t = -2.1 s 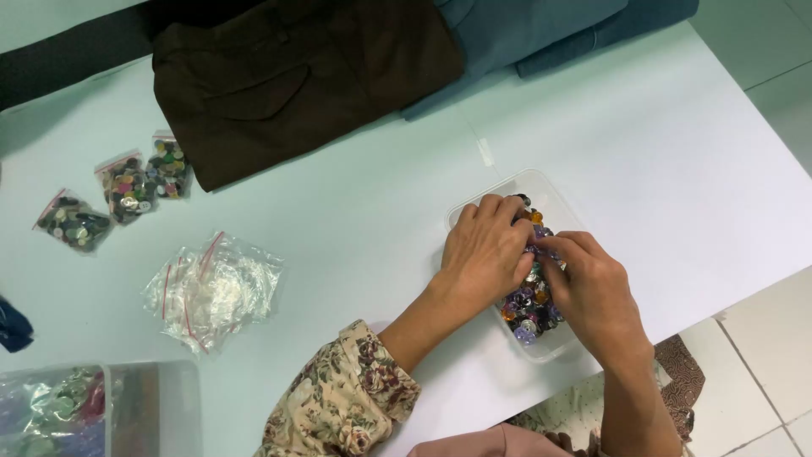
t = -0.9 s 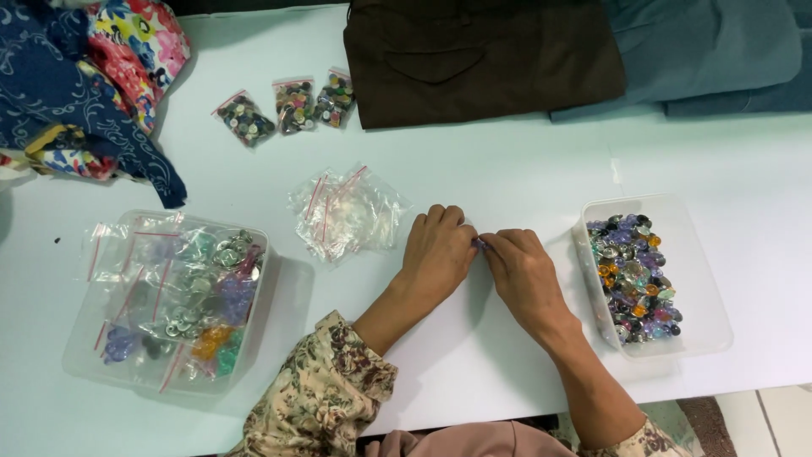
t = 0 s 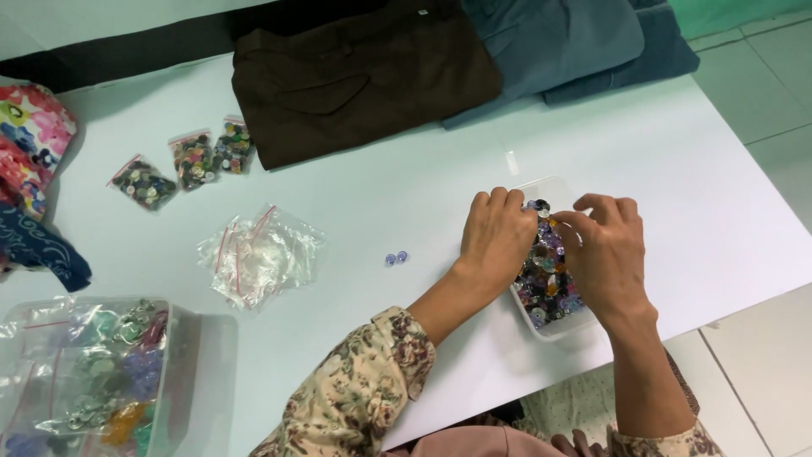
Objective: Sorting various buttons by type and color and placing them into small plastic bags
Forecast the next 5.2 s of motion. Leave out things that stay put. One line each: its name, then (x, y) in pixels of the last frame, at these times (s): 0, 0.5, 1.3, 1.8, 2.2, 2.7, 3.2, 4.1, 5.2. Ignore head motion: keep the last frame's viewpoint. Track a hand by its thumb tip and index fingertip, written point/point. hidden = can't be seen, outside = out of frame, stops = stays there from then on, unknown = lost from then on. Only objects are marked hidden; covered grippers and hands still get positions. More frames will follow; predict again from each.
translucent purple button: hidden hidden (464, 243) (396, 283) stops
translucent purple button: hidden hidden (504, 242) (412, 284) stops
left hand: (521, 224)/(523, 225) (524, 217)/(524, 220) (455, 252)/(450, 241) (391, 290)/(383, 282) (392, 290)/(382, 281) (392, 290)/(382, 279) (509, 263)/(514, 252) (515, 247)/(521, 242) (517, 246)/(527, 244)
right hand: (564, 225)/(561, 217) (555, 229)/(553, 230) (504, 250)/(503, 241) (410, 287)/(405, 281) (406, 285)/(403, 276) (413, 285)/(406, 272) (543, 258)/(543, 241) (560, 254)/(561, 252) (564, 266)/(563, 252)

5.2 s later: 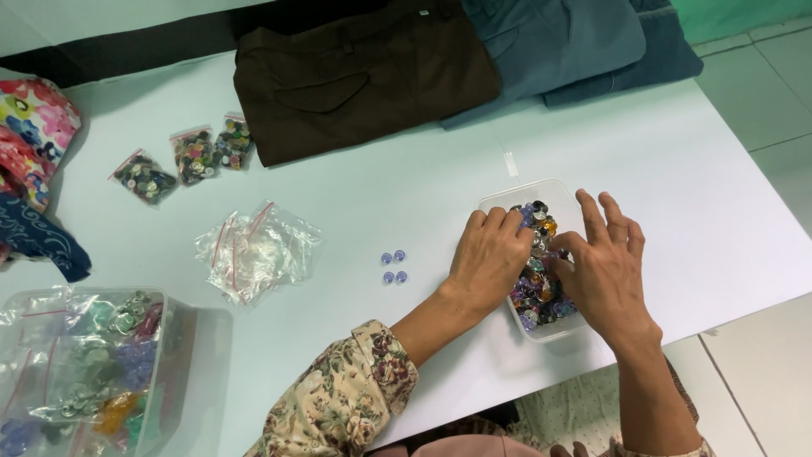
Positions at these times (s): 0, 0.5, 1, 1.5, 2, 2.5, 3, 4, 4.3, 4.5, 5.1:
translucent purple button: hidden (448, 301) (398, 306) stops
translucent purple button: hidden (490, 300) (409, 305) (409, 300) stops
translucent purple button: hidden hidden hidden hidden hidden hidden hidden hidden (427, 322) (397, 338) (407, 328)
translucent purple button: hidden hidden hidden hidden hidden hidden hidden hidden (483, 306) (436, 324) (414, 324)
left hand: (510, 245)/(520, 243) (444, 308)/(440, 297) (389, 306)/(385, 302) (392, 312)/(384, 300) (390, 317)/(387, 302) (389, 311)/(388, 295) (503, 284)/(513, 289) (513, 288)/(508, 281) (420, 325)/(416, 316) (388, 339)/(383, 335) (400, 332)/(391, 328)
right hand: (557, 266)/(556, 252) (481, 313)/(489, 289) (408, 309)/(408, 294) (404, 311)/(402, 289) (407, 304)/(401, 291) (412, 306)/(403, 288) (571, 289)/(571, 273) (533, 297)/(530, 276) (486, 313)/(484, 298) (440, 330)/(435, 316) (418, 326)/(415, 314)

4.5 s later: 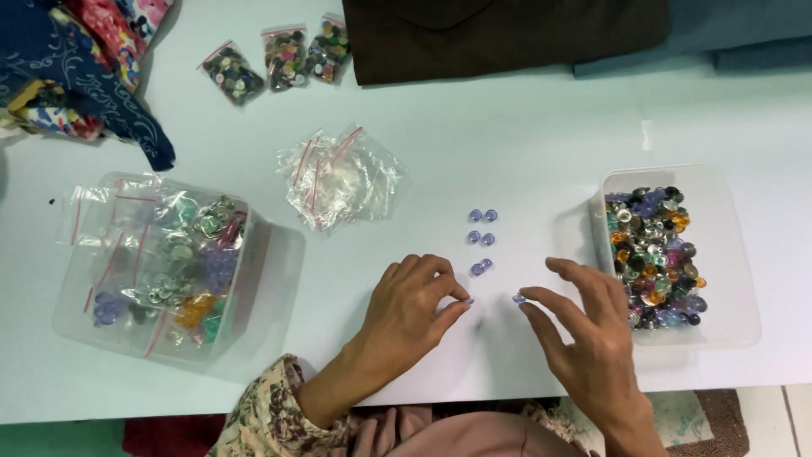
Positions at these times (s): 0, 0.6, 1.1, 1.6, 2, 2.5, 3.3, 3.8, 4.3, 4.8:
translucent purple button: (519, 298) (488, 291) stops
translucent purple button: hidden hidden hidden hidden hidden hidden (653, 281) (515, 326) (491, 323) (490, 323)
left hand: (464, 302)/(460, 297) (475, 296)/(468, 290) (484, 298)/(470, 283) (614, 296)/(608, 278) (621, 291)/(622, 299) (622, 279)/(629, 282) (622, 282)/(624, 277) (485, 335)/(481, 318) (477, 335)/(466, 317) (481, 332)/(463, 319)
right hand: (526, 308)/(527, 292) (496, 295)/(497, 282) (500, 306)/(503, 286) (646, 327)/(661, 304) (684, 308)/(691, 296) (690, 282)/(695, 273) (655, 293)/(675, 273) (517, 338)/(519, 318) (493, 328)/(494, 313) (492, 330)/(491, 313)

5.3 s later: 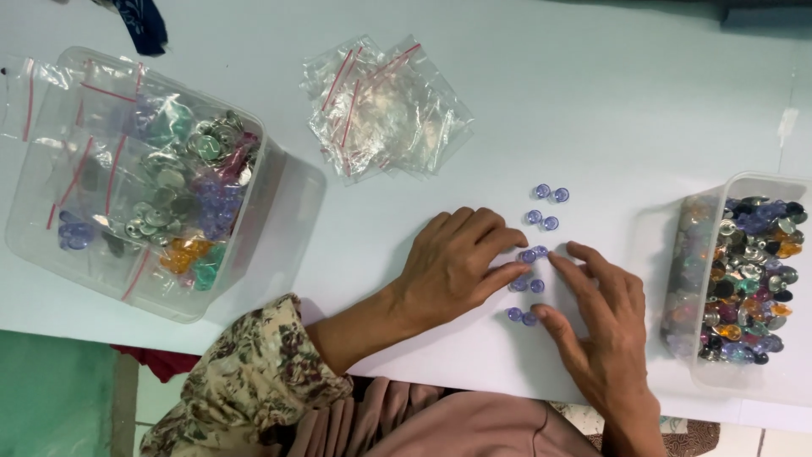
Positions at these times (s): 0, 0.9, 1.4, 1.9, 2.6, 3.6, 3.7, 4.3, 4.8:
small clear zip bag with red seal: hidden hidden hidden hidden hidden (395, 104) (398, 101) (423, 113) (503, 161)
left hand: (529, 263)/(518, 243) (533, 251)/(524, 238) (531, 249)/(521, 238) (533, 252)/(522, 239) (480, 205)/(477, 205) (390, 140)/(392, 129) (393, 143)/(398, 133) (391, 142)/(384, 192) (496, 144)/(514, 133)
right hand: (538, 308)/(553, 258) (553, 256)/(550, 236) (553, 251)/(557, 234) (554, 251)/(553, 242) (539, 239)/(536, 217) (402, 138)/(429, 100) (400, 123)/(429, 101) (449, 137)/(455, 129) (555, 199)/(564, 164)

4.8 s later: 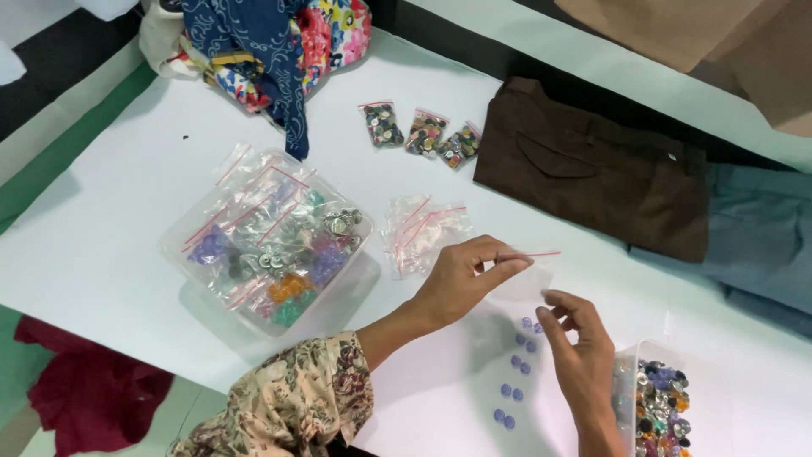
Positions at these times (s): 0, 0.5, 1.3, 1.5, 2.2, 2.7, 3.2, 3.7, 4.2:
small clear zip bag with red seal: (523, 274) (524, 304) (511, 327) (511, 323) (507, 306) (508, 310) stops
left hand: (522, 263)/(530, 262) (522, 300)/(512, 303) (522, 359)/(535, 313) (521, 353)/(534, 312) (515, 336)/(528, 290) (515, 338)/(529, 295) stops
right hand: (541, 313)/(547, 294) (540, 325)/(545, 313) (529, 347)/(526, 348) (526, 342)/(523, 341) (532, 332)/(541, 313) (529, 334)/(534, 317) (535, 322)/(543, 308) (530, 325)/(537, 309) (527, 340)/(527, 319)

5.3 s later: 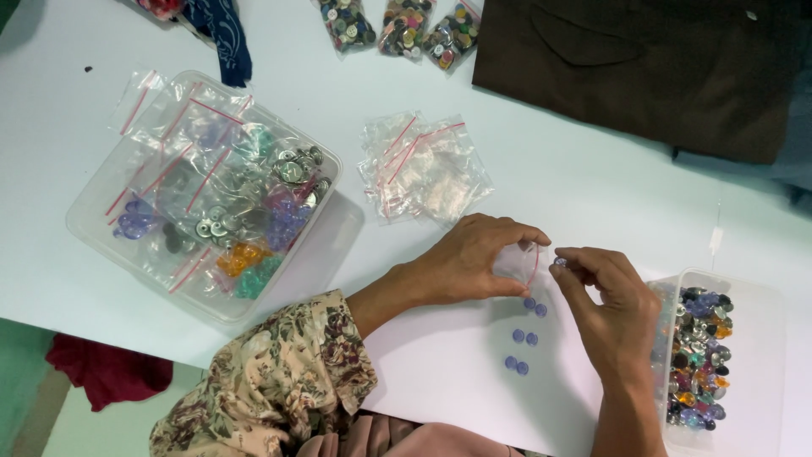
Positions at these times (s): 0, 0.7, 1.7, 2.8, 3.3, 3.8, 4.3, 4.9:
translucent purple button: (540, 310) (540, 310) (542, 293) hidden hidden hidden hidden hidden
translucent purple button: (518, 335) (518, 335) (518, 335) (518, 335) (521, 328) (569, 310) hidden hidden
translucent purple button: (532, 339) (532, 339) (532, 339) (533, 332) (553, 322) (575, 311) hidden hidden
small clear zip bag with red seal: (521, 263) (525, 266) (528, 277) (533, 287) (533, 288) stops
left hand: (526, 296)/(545, 243) (530, 302)/(549, 246) (530, 310)/(554, 255) (530, 318)/(559, 267) (530, 321)/(559, 268) (532, 328)/(559, 272) stops
right hand: (556, 269)/(563, 254) (569, 267)/(571, 253) (540, 303)/(545, 293) (529, 345)/(535, 320) (525, 339)/(529, 322) (569, 316)/(581, 306) (563, 330)/(569, 315) (511, 364)/(511, 343)

